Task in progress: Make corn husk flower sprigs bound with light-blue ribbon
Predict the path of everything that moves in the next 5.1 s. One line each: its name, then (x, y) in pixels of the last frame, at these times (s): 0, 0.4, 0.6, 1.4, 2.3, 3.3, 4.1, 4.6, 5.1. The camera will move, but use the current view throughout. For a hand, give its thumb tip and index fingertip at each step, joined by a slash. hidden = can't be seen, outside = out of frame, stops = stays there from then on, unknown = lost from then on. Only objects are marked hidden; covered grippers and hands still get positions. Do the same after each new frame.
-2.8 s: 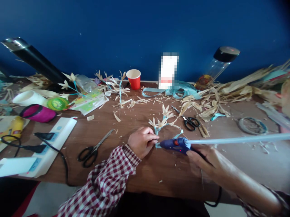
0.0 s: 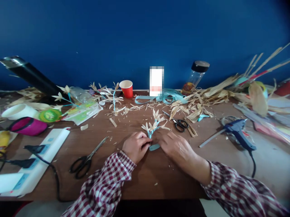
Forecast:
corn husk flower sprig with light-blue ribbon: (153, 128) (153, 130) (152, 130) (155, 127) (143, 124) (151, 134) (148, 129) (151, 128) (144, 131)
left hand: (149, 143)/(152, 141) (149, 143)/(152, 143) (149, 143)/(152, 143) (150, 143)/(149, 142) (148, 140)/(147, 140) (149, 157)/(146, 153) (153, 150)/(148, 148) (154, 149)/(152, 145) (155, 150)/(152, 146)
right hand: (166, 143)/(164, 146) (166, 150)/(165, 152) (164, 151)/(161, 151) (166, 156)/(165, 157) (169, 148)/(167, 148) (159, 157)/(153, 161) (158, 153)/(157, 158) (159, 152)/(155, 156) (159, 151)/(157, 155)

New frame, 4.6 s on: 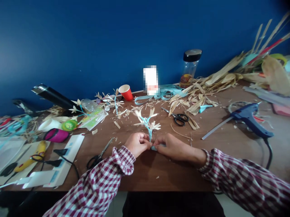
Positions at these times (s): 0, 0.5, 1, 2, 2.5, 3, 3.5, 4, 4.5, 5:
corn husk flower sprig with light-blue ribbon: (148, 126) (141, 129) (146, 124) (144, 127) (148, 123) (155, 123) (155, 124) (154, 124) (157, 125) (154, 121)
left hand: (153, 145)/(151, 142) (154, 146)/(151, 143) (155, 143)/(154, 136) (158, 141)/(153, 142) (158, 140)/(151, 142) (159, 142)/(152, 141) (159, 140)/(152, 140) (158, 140)/(151, 141) (159, 137)/(153, 139) (157, 136)/(150, 137)
right hand: (157, 147)/(154, 151) (156, 147)/(155, 151) (155, 143)/(156, 150) (157, 143)/(159, 150) (158, 143)/(159, 149) (159, 146)/(159, 150) (160, 145)/(157, 148) (158, 146)/(157, 150) (157, 146)/(153, 145) (161, 137)/(160, 140)

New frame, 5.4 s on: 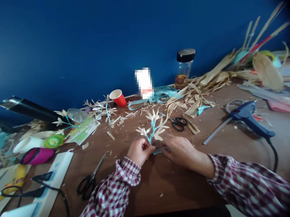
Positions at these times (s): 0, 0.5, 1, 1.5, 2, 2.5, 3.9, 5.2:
corn husk flower sprig with light-blue ribbon: (152, 131) (136, 126) (139, 131) (143, 126) (142, 126) (148, 124) (149, 123) (147, 130)
left hand: (156, 146)/(150, 150) (149, 134)/(144, 139) (154, 138)/(151, 141) (155, 138)/(151, 136) (154, 139)/(153, 146) (155, 139)/(153, 145) (153, 142)/(150, 143) (147, 154)/(144, 151)
right hand: (163, 146)/(162, 145) (153, 151)/(154, 149) (154, 142)/(157, 145) (156, 139)/(161, 145) (155, 139)/(159, 147) (158, 135)/(159, 142) (156, 140)/(156, 141) (171, 148)/(174, 150)

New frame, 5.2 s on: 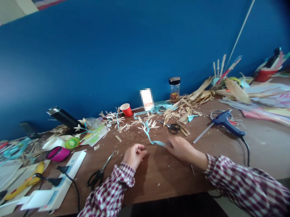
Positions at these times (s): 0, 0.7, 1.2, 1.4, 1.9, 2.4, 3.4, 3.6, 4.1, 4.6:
corn husk flower sprig with light-blue ribbon: (148, 131) (143, 134) (139, 139) (138, 140) (137, 141) (135, 142) (132, 131) (134, 130) (137, 127) (140, 98)
left hand: (148, 151)/(145, 149) (150, 148)/(152, 147) (143, 156)/(149, 155) (141, 160)/(149, 156) (142, 168)/(150, 156) (135, 157)/(137, 154) (138, 133)/(139, 133) (141, 134)/(141, 134) (142, 129)/(141, 132) (135, 128)/(136, 126)
right hand: (166, 145)/(169, 147) (180, 145)/(179, 143) (182, 155)/(180, 153) (177, 158)/(174, 155) (167, 174)/(167, 171) (144, 150)/(146, 151) (143, 137)/(142, 139) (144, 136)/(142, 138) (144, 133)/(144, 137) (140, 106)/(142, 108)

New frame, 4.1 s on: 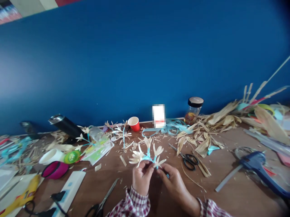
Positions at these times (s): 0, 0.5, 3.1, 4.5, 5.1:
corn husk flower sprig with light-blue ribbon: (149, 157) (155, 119) (156, 165) (138, 171) (138, 171)
left hand: (155, 163)/(153, 165) (147, 159)/(147, 155) (159, 184)/(157, 183) (163, 198)/(164, 198) (169, 203)/(168, 196)
right hand: (157, 170)/(156, 173) (154, 130)/(155, 131) (161, 186)/(157, 184) (165, 193)/(168, 200) (167, 199)/(171, 201)

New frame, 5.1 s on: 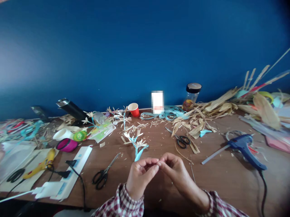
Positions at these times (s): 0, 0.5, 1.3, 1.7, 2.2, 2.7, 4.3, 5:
corn husk flower sprig with light-blue ribbon: (135, 145) (135, 145) (137, 134) (139, 131) (141, 134) (134, 135) (142, 136) (151, 141)
small black-handled scissors: (180, 140) (178, 139) (176, 145) (165, 156) (163, 154) (167, 150) (179, 144) (182, 142)
left hand: (159, 165)/(159, 162) (134, 153)/(134, 154) (140, 144)/(142, 144) (141, 145)/(143, 142) (143, 149)/(146, 147) (145, 143)/(146, 145) (146, 149)/(148, 149) (151, 155)/(154, 156)
right hand: (157, 162)/(161, 166) (181, 142)/(181, 142) (178, 152)/(173, 140) (161, 159)/(160, 153) (156, 153)/(159, 152) (155, 155)/(160, 148) (183, 146)/(179, 145) (157, 166)/(156, 168)

